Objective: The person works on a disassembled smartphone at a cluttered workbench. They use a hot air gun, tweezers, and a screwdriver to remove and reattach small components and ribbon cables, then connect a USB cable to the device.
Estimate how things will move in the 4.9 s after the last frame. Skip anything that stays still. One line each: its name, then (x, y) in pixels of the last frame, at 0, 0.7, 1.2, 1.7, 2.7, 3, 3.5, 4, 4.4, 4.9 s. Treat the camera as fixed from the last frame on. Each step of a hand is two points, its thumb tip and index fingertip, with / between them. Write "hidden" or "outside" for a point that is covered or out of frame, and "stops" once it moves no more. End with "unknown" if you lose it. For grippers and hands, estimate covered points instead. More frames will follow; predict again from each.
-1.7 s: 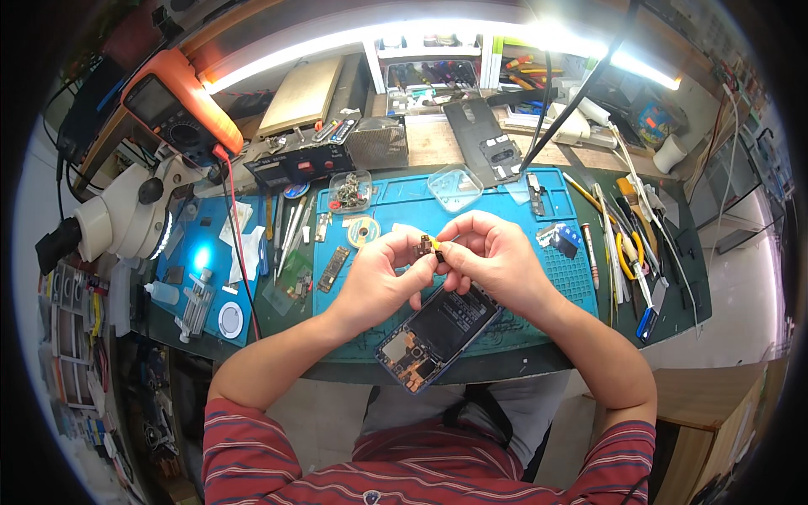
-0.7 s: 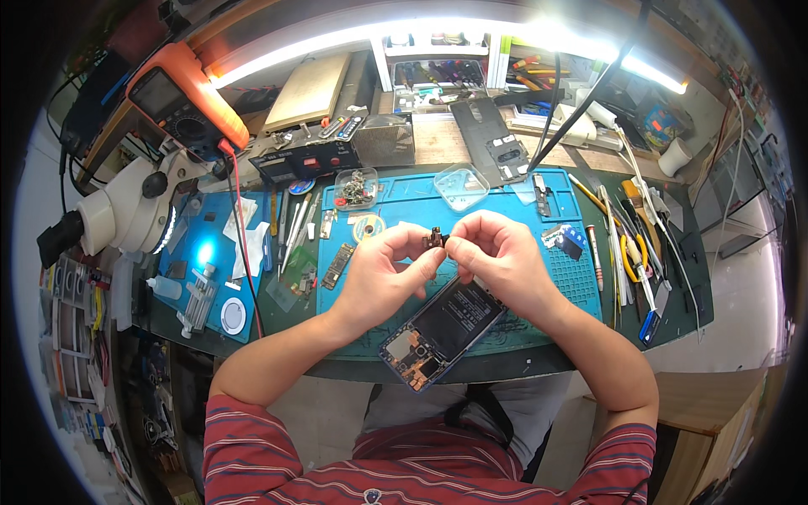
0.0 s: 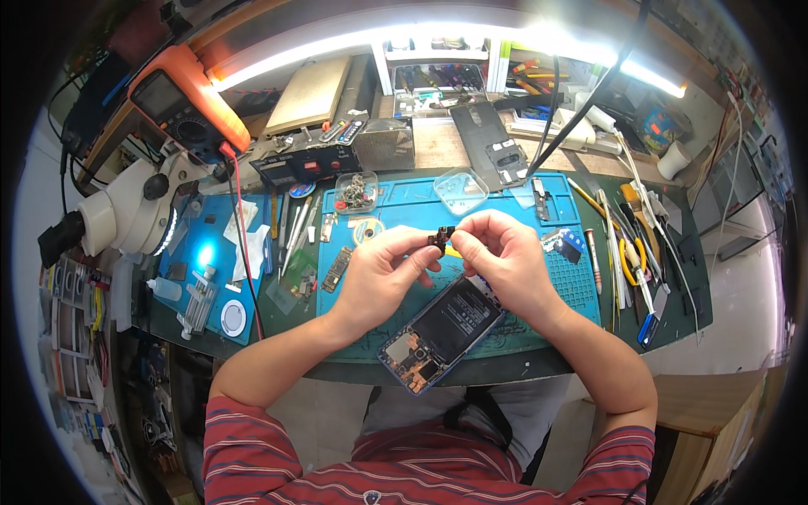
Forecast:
small black circuit board: (442, 237) (440, 242) (442, 242) (443, 251) (449, 243) (505, 220) (525, 264) (523, 264) (514, 252) (490, 255)
left hand: (435, 255)/(445, 243) (434, 255)/(448, 243) (436, 254)/(435, 244) (437, 256)/(435, 247) (433, 259)/(430, 233) (441, 290)/(436, 247) (451, 352)/(442, 263) (449, 294)/(439, 272) (441, 291)/(433, 275) (459, 254)/(468, 233)
right hand: (454, 242)/(451, 240) (449, 245)/(450, 241) (449, 246)/(447, 239) (447, 262)/(443, 241) (462, 250)/(459, 237) (515, 239)/(510, 226) (540, 277)/(536, 264) (537, 274)/(526, 270) (525, 266)/(525, 251) (507, 267)/(502, 254)

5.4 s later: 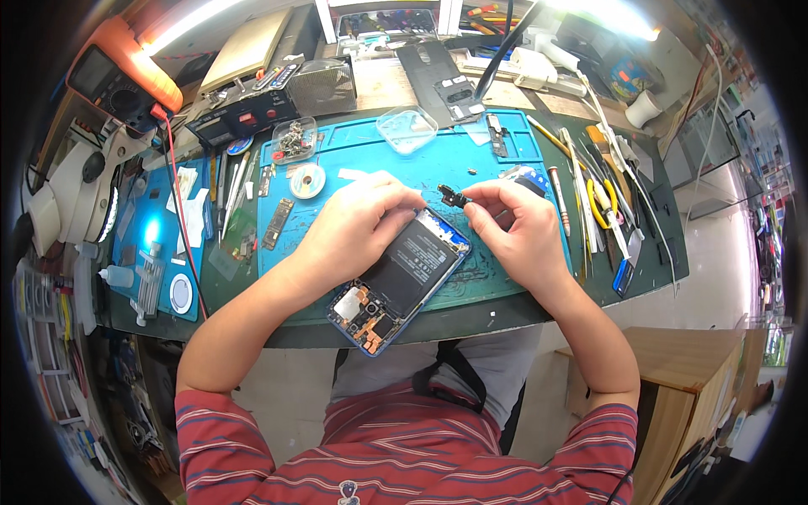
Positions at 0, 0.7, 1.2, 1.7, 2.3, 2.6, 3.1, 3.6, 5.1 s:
small black circuit board: (452, 197) (458, 191) (468, 213) (476, 216) (496, 215) (456, 242) (444, 237) (451, 242) (450, 249)
left hand: (409, 215)/(419, 204) (419, 222)/(413, 210) (405, 211)/(405, 202) (407, 227)/(415, 208) (432, 274)/(471, 237) (418, 275)/(454, 256) (421, 243)/(422, 225) (416, 255)/(439, 237) (414, 250)/(431, 237)
right hand: (469, 210)/(466, 195) (473, 204)/(472, 183) (487, 227)/(484, 215) (476, 248)/(484, 231) (503, 238)/(510, 226) (473, 260)/(479, 248) (464, 267)/(467, 252) (465, 270)/(469, 254) (468, 299)/(457, 266)

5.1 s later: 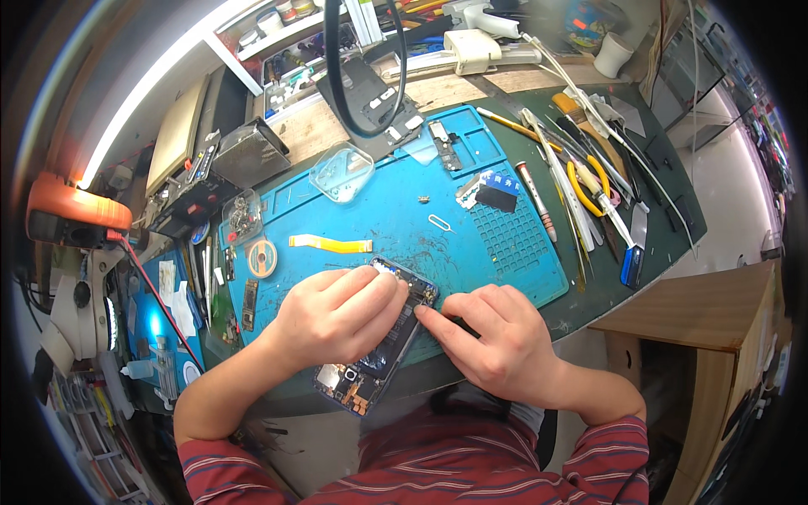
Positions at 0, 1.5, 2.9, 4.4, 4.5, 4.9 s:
left hand: (383, 301)/(395, 285) (384, 302)/(394, 288) (385, 300)/(401, 282) (398, 287)/(390, 280) (397, 287)/(390, 281) (369, 306)/(400, 280)
right hand: (453, 338)/(432, 308) (449, 339)/(430, 309) (449, 314)/(439, 294) (451, 313)/(432, 288) stops

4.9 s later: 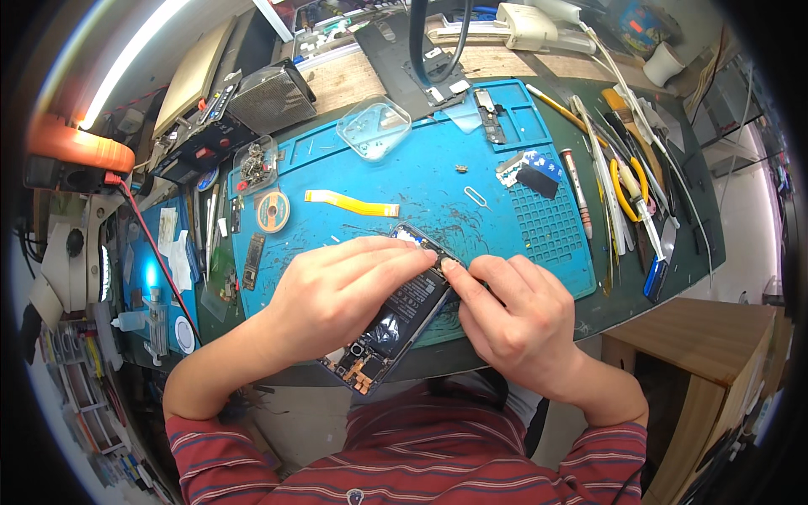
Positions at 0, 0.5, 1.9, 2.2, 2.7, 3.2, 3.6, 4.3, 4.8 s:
small black circuit board: (441, 259) (442, 259) (444, 260) (448, 263) (444, 259) (449, 296) (428, 337) stops
opened smartphone: (393, 316) (393, 316) (393, 316) (393, 316) (393, 316) (374, 297) (374, 314) (365, 313) (365, 313)
metal tweezers: hidden hidden hidden hidden hidden hidden hidden (631, 240) (554, 179)
left hand: (386, 277)/(425, 253) (382, 290)/(428, 251) (391, 293)/(431, 255) (382, 288)/(427, 257) (374, 282)/(396, 225) (363, 335)/(372, 240) (382, 342)/(395, 279) (407, 338)/(406, 266) (340, 189)/(333, 172)
right hand: (471, 297)/(457, 264) (472, 300)/(459, 266) (467, 292)/(449, 259) (492, 289)/(467, 256) (503, 288)/(470, 262) (623, 238)/(621, 211) (611, 237)/(621, 223) (583, 237)/(581, 215) (576, 198)/(596, 183)

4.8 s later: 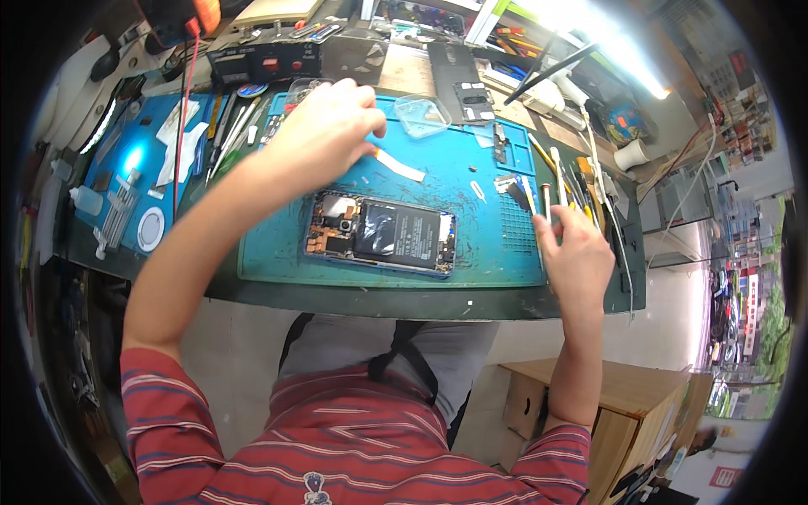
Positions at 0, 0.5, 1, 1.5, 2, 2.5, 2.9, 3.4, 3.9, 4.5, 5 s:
orange ribbon cable: (391, 163) (403, 167) (397, 218) (401, 215) (410, 222) (404, 240) (403, 241) (399, 220) (411, 210) (456, 203) (436, 215)
left hand: (370, 150)/(372, 134) (369, 161)/(369, 143) (375, 234)/(388, 202) (354, 222)/(369, 193) (370, 251)/(383, 206) (382, 221)/(401, 197) (388, 232)/(402, 202) (385, 213)/(389, 179) (360, 190)/(378, 186) (397, 262)/(411, 182) (326, 238)/(352, 228)
right hand: (540, 219)/(555, 214) (512, 202)/(521, 187) (439, 228)/(437, 213) (463, 216)/(447, 196) (458, 222)/(458, 185) (454, 218)/(452, 176) (454, 215)/(452, 175) (412, 240)/(415, 222) (430, 227)/(427, 206) (457, 217)/(480, 166) (451, 228)/(450, 215)

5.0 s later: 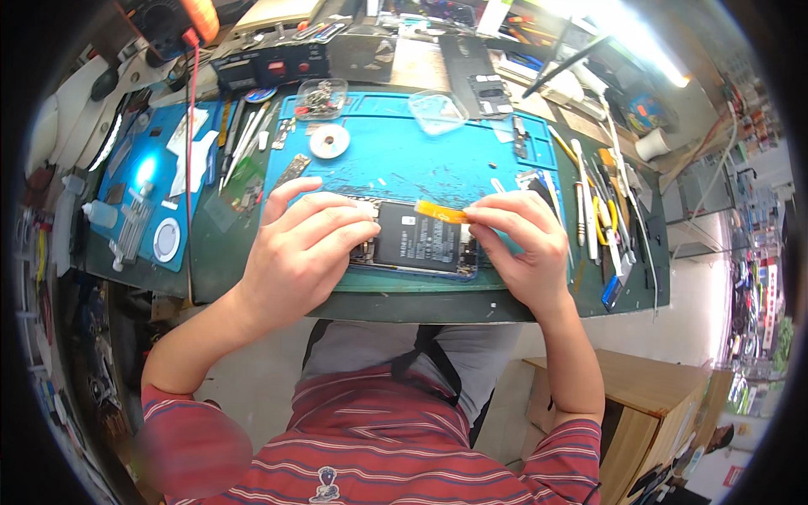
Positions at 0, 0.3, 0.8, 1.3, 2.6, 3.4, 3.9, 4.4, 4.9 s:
orange ribbon cable: (457, 216) (421, 235) (418, 257) (420, 264) (419, 264) (419, 267) (421, 267) (419, 270) (416, 249)
left hand: (343, 243)/(370, 231) (333, 266)/(356, 250) (359, 302)/(369, 263) (357, 302)/(368, 267) (354, 299)/(366, 269) (347, 294)/(366, 269) (344, 295)/(366, 270) (345, 294)/(366, 267) (388, 302)/(412, 270)
right hand: (473, 227)/(471, 215) (446, 246)/(434, 234) (443, 264)/(427, 248) (444, 272)/(428, 253) (441, 277)/(423, 248) (416, 280)/(390, 253) (417, 279)/(390, 257) (417, 284)/(391, 258) (502, 252)/(495, 232)

